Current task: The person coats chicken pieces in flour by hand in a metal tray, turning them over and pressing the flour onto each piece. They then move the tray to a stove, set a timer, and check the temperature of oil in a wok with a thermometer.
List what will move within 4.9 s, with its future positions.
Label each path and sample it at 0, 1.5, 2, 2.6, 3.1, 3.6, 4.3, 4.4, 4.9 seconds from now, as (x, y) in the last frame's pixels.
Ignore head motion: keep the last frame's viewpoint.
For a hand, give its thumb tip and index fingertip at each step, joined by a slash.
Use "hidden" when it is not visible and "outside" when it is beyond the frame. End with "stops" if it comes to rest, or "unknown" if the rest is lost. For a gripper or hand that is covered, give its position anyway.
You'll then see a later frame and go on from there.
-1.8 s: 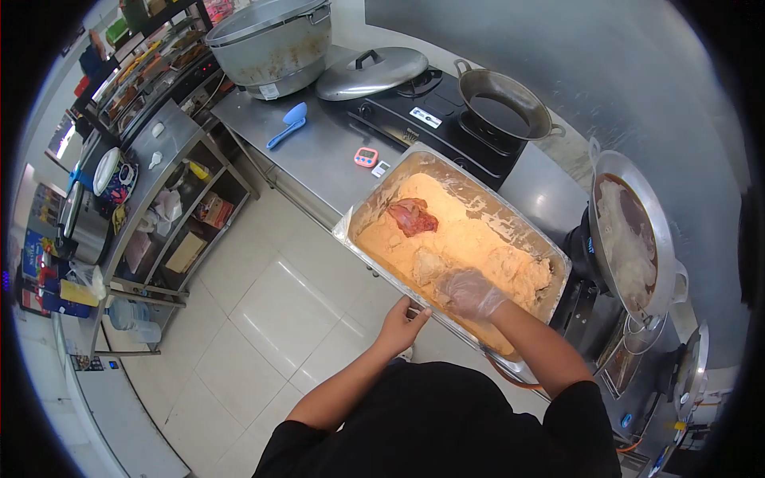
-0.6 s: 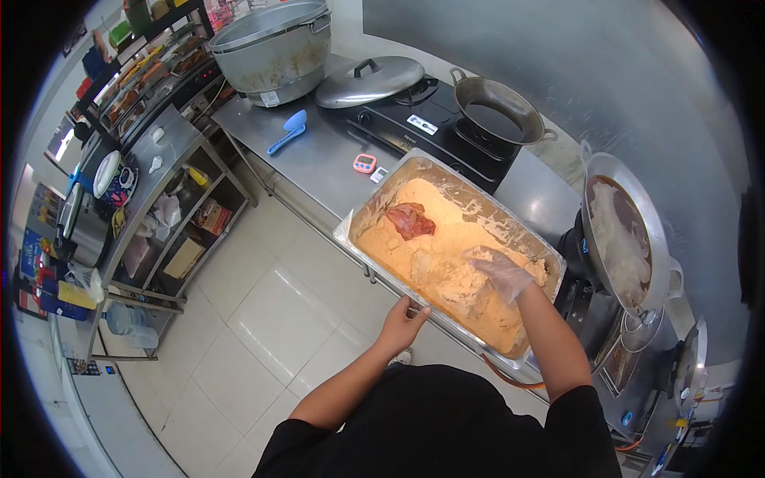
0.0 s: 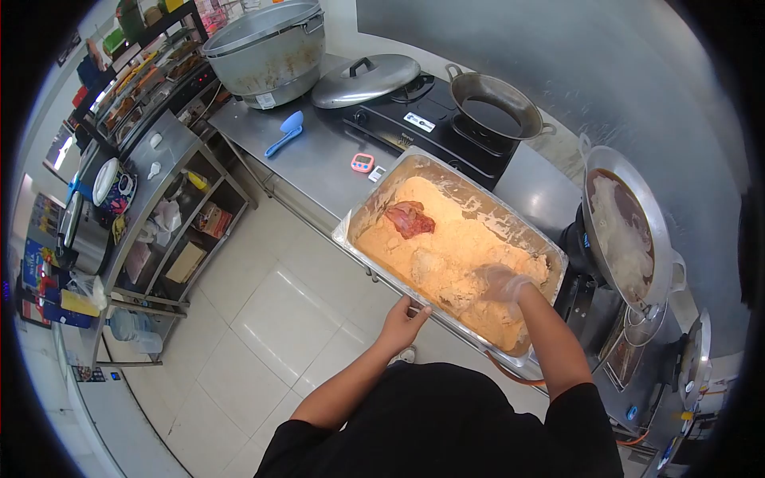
flour-coated chicken piece: (461, 288) (477, 274) (479, 265) (481, 250) (463, 257) stops
right hand: (480, 298)/(474, 274) (499, 268)/(495, 263) (459, 294)/(461, 289) (487, 249)/(486, 242) (480, 279)/(473, 272) (498, 262)/(502, 258) (512, 267)/(512, 257) (517, 263)/(517, 253) (495, 254)/(503, 238)

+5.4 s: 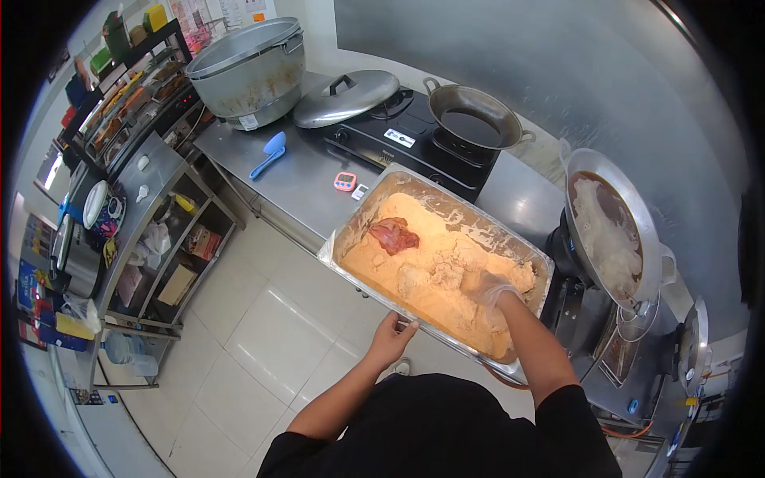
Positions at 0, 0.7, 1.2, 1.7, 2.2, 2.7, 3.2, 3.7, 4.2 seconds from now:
right hand: (466, 294)/(484, 285) (506, 304)/(507, 296) (516, 291)/(509, 277) (518, 265)/(517, 246) (524, 279)/(525, 269) (518, 280)/(515, 266) (523, 275)/(523, 267) (503, 326)/(504, 315) (515, 290)/(516, 276)

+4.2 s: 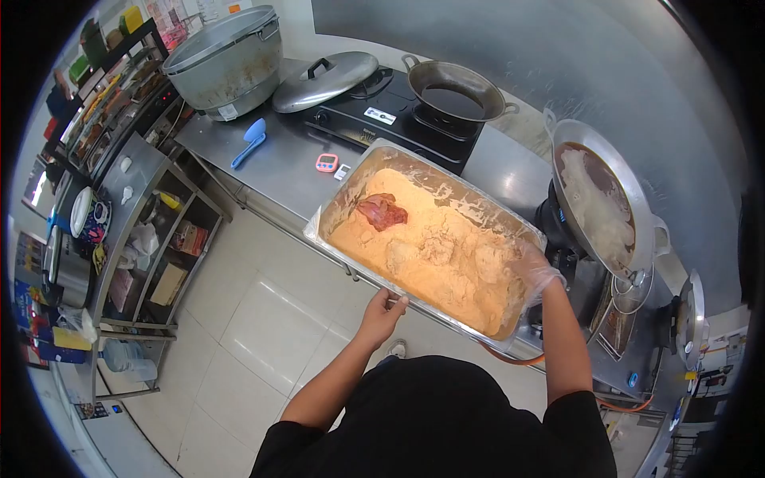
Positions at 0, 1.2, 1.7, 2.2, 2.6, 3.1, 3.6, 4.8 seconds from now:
flour-coated chicken piece: (449, 287) (454, 289) (447, 288) (428, 278) stops
right hand: (507, 261)/(507, 247) (449, 285)/(468, 280) (439, 290)/(454, 281) (456, 273)/(465, 259) (455, 301)/(470, 287) (494, 298)/(492, 293) (429, 261)/(422, 255) (481, 280)/(485, 264)

